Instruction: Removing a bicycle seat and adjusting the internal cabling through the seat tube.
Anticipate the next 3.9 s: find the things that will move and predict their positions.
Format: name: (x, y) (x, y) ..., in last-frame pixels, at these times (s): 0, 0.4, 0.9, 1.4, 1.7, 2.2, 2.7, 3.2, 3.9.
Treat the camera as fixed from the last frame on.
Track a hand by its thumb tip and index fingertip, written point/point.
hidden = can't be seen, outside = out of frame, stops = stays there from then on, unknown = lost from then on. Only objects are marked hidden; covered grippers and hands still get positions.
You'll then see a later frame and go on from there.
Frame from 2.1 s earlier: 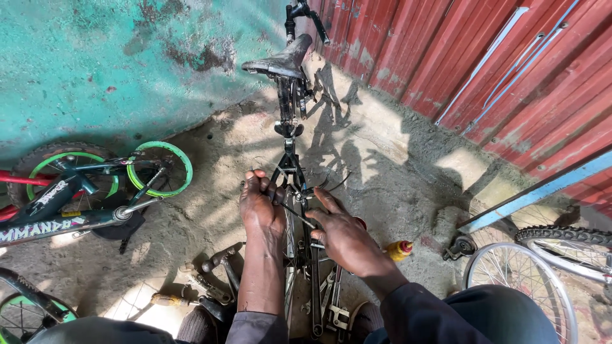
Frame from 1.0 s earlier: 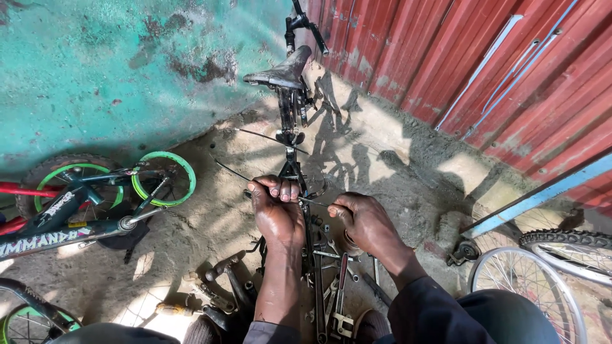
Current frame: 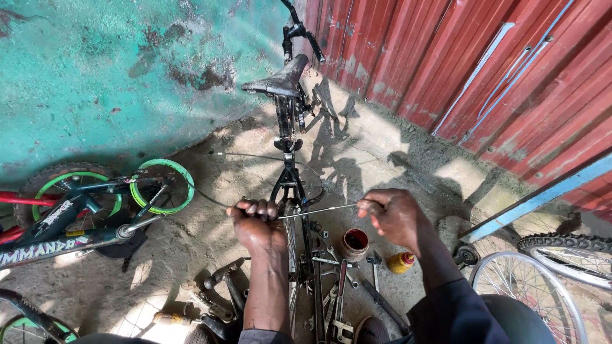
brake cable with black housing: (251, 212) (245, 213) (252, 213) (246, 214) (247, 214) (267, 212) (315, 178) (374, 139) (358, 150)
left hand: (226, 210)/(242, 208) (216, 210)/(230, 209) (224, 199)/(240, 205) (223, 204)/(232, 209) (231, 201)/(238, 205) (244, 186)/(257, 187) (313, 142)/(326, 147) (351, 200)/(349, 215) (324, 189)/(303, 207)
right hand: (365, 204)/(362, 217) (379, 206)/(375, 212) (337, 224)/(335, 235) (400, 197)/(394, 201) (424, 189)/(417, 193) (328, 242)/(323, 239) (321, 180)/(310, 186) (377, 134)/(368, 142) (363, 177)/(353, 178)

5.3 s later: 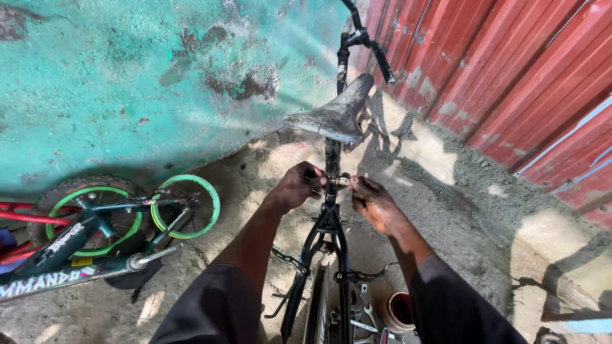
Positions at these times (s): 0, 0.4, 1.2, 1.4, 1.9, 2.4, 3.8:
worn gray bicycle saddle with seatpost: (335, 116) (335, 116) (333, 117) (336, 115) (340, 119) (338, 123) (317, 123)
left hand: (329, 179)/(322, 176) (273, 99)/(312, 114) (302, 114)/(310, 114) (297, 116)/(308, 115) (303, 115)/(310, 113) (291, 116)/(300, 122) (337, 194)/(327, 177)
right hand: (354, 177)/(352, 189) (392, 118)/(359, 132) (337, 90)/(334, 96) (337, 89)/(334, 93) (345, 91)/(340, 95) (360, 98)/(356, 104) (316, 133)/(311, 144)

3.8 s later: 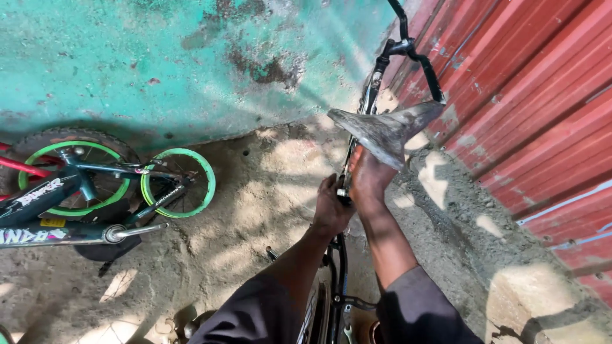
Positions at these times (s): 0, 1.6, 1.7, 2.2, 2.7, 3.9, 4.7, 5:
worn gray bicycle saddle with seatpost: (386, 130) (379, 130) (380, 131) (381, 133) (382, 133) (388, 142) (387, 134) (374, 125)
left hand: (354, 206)/(348, 184) (359, 199)/(356, 188) (358, 199)/(355, 187) (359, 190)/(347, 175) (339, 178)/(334, 175) (360, 204)/(354, 177) (339, 175)/(329, 179) (331, 174)/(330, 175)
right hand: (366, 139)/(359, 151) (361, 144)/(359, 149) (360, 148)/(362, 159) (427, 104)/(360, 105) (404, 107)/(389, 111) (399, 105)/(390, 109) (436, 121)/(418, 124) (401, 81)/(378, 89)

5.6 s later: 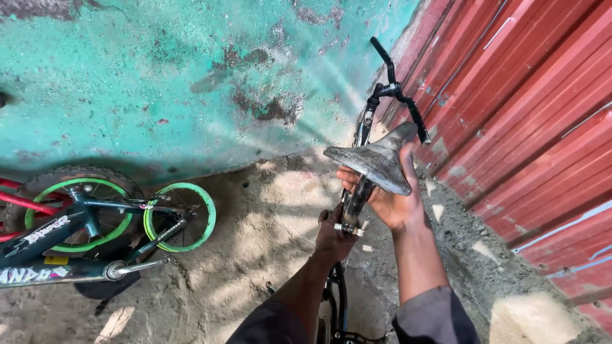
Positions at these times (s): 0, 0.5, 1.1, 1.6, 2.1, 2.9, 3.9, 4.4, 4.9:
worn gray bicycle saddle with seatpost: (379, 161) (386, 167) (405, 154) (476, 146) (450, 266) outside outside outside outside
left hand: (362, 223)/(351, 207) (351, 219)/(345, 207) (360, 231)/(349, 208) (364, 259)/(340, 212) (455, 278)/(447, 244) outside outside outside outside
right hand: (416, 146)/(362, 155) (418, 151)/(392, 155) (432, 116)/(384, 135) (532, 122)/(461, 136) (491, 258)/(447, 260) (501, 305)/(474, 337) outside outside outside

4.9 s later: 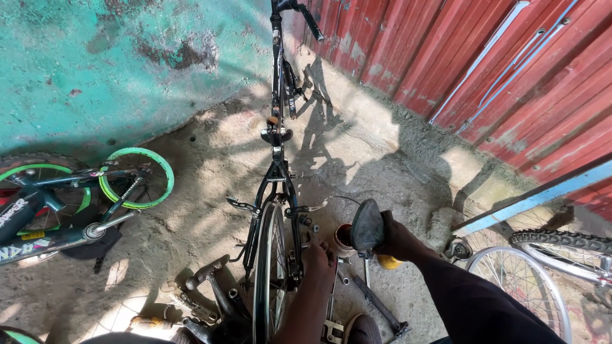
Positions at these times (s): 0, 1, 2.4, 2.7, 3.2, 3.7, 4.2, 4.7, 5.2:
worn gray bicycle saddle with seatpost: (367, 226) (379, 199) (351, 240) (357, 243) (353, 241) (353, 244) (350, 259) (340, 266) (336, 267)
left hand: (317, 241)/(319, 242) (333, 248)/(335, 251) (338, 211)/(341, 213) (343, 213)/(347, 214) (336, 208)/(342, 215) (335, 207)/(345, 213) (339, 206)/(337, 193) (336, 198)/(341, 197) (324, 194)/(339, 200)
right hand: (372, 254)/(380, 220) (382, 229)/(387, 209) (324, 199)/(322, 157) (324, 195)/(323, 171) (324, 189)/(320, 174) (319, 182)/(322, 161) (325, 178)/(325, 156) (331, 190)/(324, 160) (337, 197)/(323, 161)

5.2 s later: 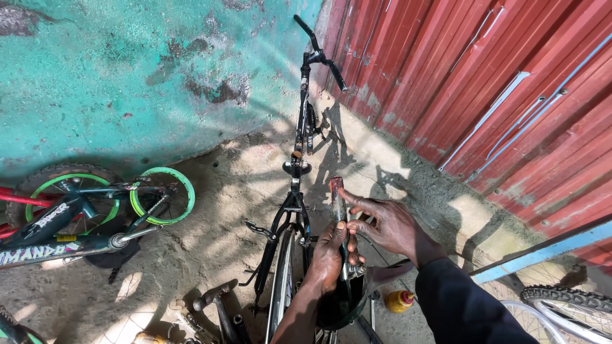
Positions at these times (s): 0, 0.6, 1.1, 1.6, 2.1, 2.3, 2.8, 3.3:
worn gray bicycle saddle with seatpost: (346, 291) (348, 295) (328, 290) (349, 295) (350, 256) (345, 252) (346, 260) (342, 259)
left hand: (340, 221)/(353, 229) (355, 230)/(358, 236) (375, 245)/(364, 248) (362, 229)/(367, 238) (305, 208)/(324, 213) (297, 217)/(312, 218) (305, 223)/(322, 229) (302, 225)/(318, 228)
right hand: (352, 225)/(342, 191) (356, 207)/(351, 180) (388, 229)/(387, 209) (375, 220)/(368, 200) (349, 195)/(343, 175) (328, 177)/(319, 160) (292, 151)/(291, 158) (307, 146)/(295, 148)

